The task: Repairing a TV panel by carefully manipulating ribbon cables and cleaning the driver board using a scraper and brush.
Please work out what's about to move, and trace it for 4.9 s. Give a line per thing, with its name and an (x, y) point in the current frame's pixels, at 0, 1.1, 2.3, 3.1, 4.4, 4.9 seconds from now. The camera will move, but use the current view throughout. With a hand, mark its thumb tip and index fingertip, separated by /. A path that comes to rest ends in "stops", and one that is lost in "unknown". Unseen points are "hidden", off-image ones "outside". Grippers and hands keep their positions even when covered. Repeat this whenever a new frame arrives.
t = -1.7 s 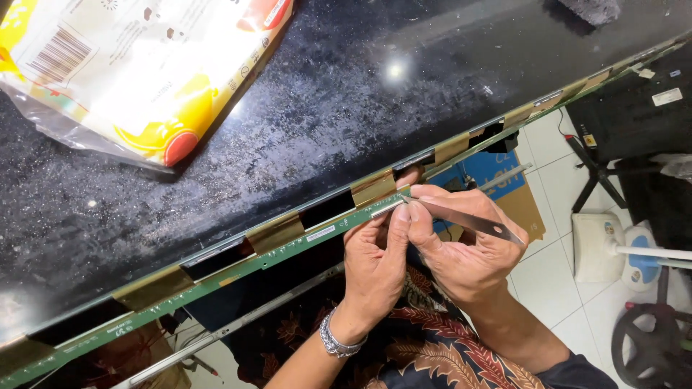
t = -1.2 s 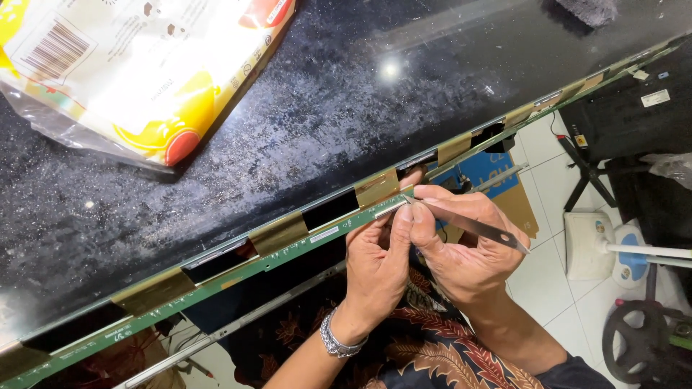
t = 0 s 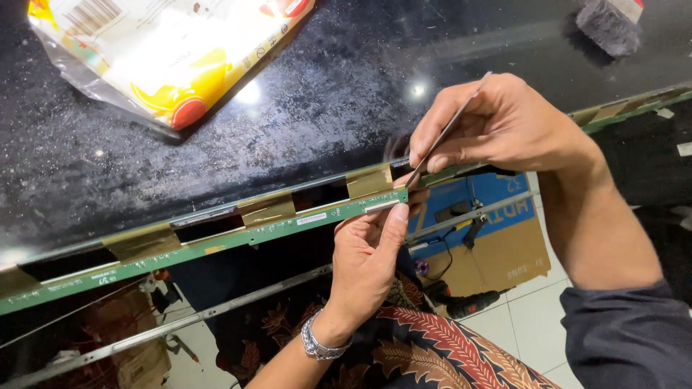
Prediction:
silver snap-off cutter blade: (447, 130) (442, 139) (431, 136) (432, 131) (514, 31) (488, 30)
long green driver board: (195, 251) (200, 251) (197, 253) (199, 252) (219, 240) (209, 251)
left hand: (406, 209)/(416, 177) (408, 206)/(420, 188) (409, 207)/(424, 191) (408, 207)/(423, 190) (409, 206)/(420, 182) (411, 212)/(427, 188)
right hand: (435, 172)/(423, 156) (419, 148)/(420, 159) (415, 148)/(411, 162) (422, 148)/(412, 160) (478, 65)/(476, 75) unknown

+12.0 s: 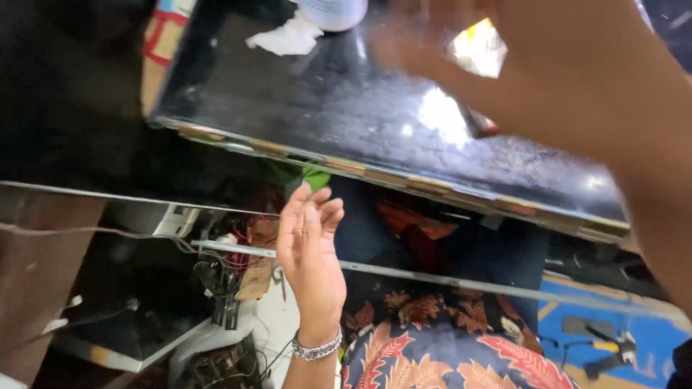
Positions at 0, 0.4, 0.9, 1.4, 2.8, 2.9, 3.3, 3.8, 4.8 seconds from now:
long silver metal bezel strip: (508, 291) (508, 291) (508, 291) (508, 291) (508, 291) (508, 291) (508, 291) (508, 291) (443, 296)
long green driver board: (395, 186) (396, 187) (400, 186) (445, 193) (630, 240) (645, 244) hidden hidden hidden
left hand: (307, 213)/(307, 190) (292, 209)/(283, 174) (296, 204)/(281, 170) (360, 217)/(346, 179) (556, 246)/(571, 224) (576, 256)/(580, 225) (615, 260)/(595, 232) (584, 296)/(593, 299) (245, 285)/(252, 262)

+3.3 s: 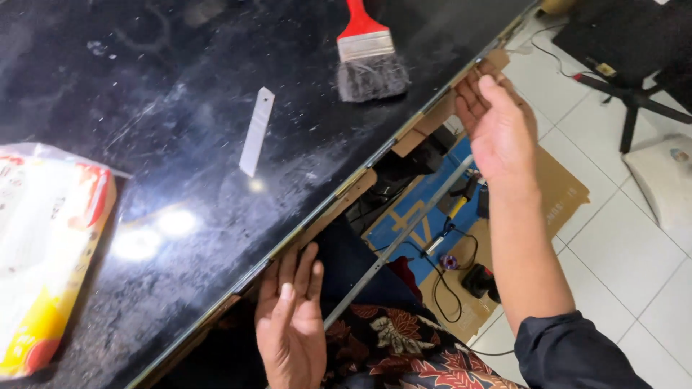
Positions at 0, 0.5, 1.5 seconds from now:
long silver metal bezel strip: (362, 281) (362, 281) (318, 323)
left hand: (285, 282)/(277, 256) (288, 342)/(314, 314) outside
right hand: (479, 78)/(478, 68) (275, 122)/(274, 112) (309, 378)/(288, 370)

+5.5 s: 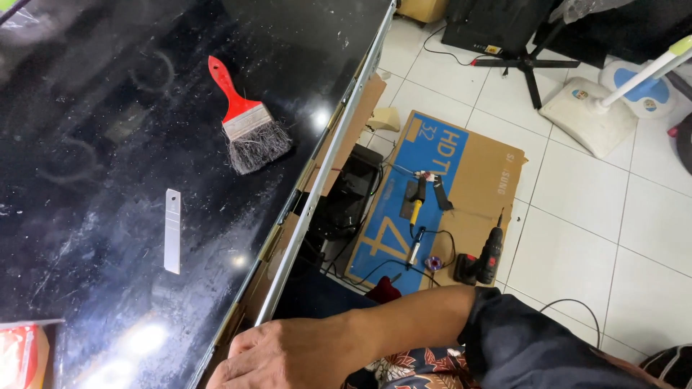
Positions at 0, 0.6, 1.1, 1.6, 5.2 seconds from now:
long silver metal bezel strip: (266, 313) (266, 311) (245, 290) outside outside

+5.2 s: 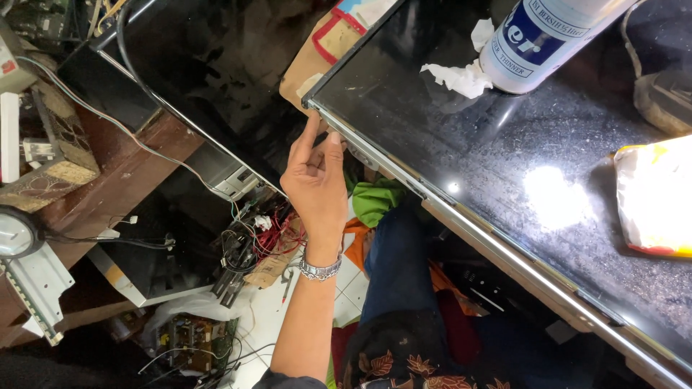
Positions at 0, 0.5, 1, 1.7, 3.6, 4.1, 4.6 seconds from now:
long silver metal bezel strip: (605, 330) (612, 311) (673, 381) outside outside outside outside
left hand: (333, 140)/(309, 115) (324, 139)/(301, 115) (468, 223)/(465, 198) (566, 279)/(578, 276) outside unknown

